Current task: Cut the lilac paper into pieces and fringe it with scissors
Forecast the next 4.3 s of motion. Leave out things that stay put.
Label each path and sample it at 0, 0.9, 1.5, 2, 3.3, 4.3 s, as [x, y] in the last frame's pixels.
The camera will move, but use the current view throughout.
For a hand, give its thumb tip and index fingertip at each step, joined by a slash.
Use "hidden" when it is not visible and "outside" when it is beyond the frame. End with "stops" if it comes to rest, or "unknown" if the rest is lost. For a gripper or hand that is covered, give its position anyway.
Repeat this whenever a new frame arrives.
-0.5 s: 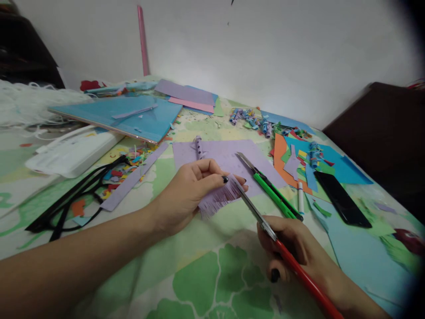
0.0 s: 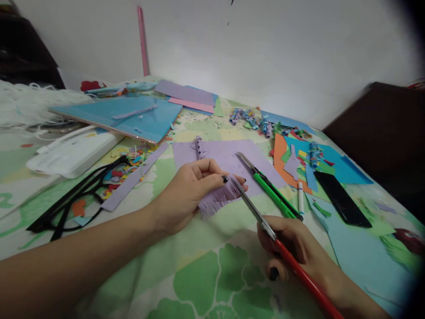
right hand: [259, 269]/[277, 259] [277, 278]/[282, 257] [279, 282]/[277, 255] [267, 277]/[276, 255] [259, 266]/[282, 258] [257, 266]/[278, 257]

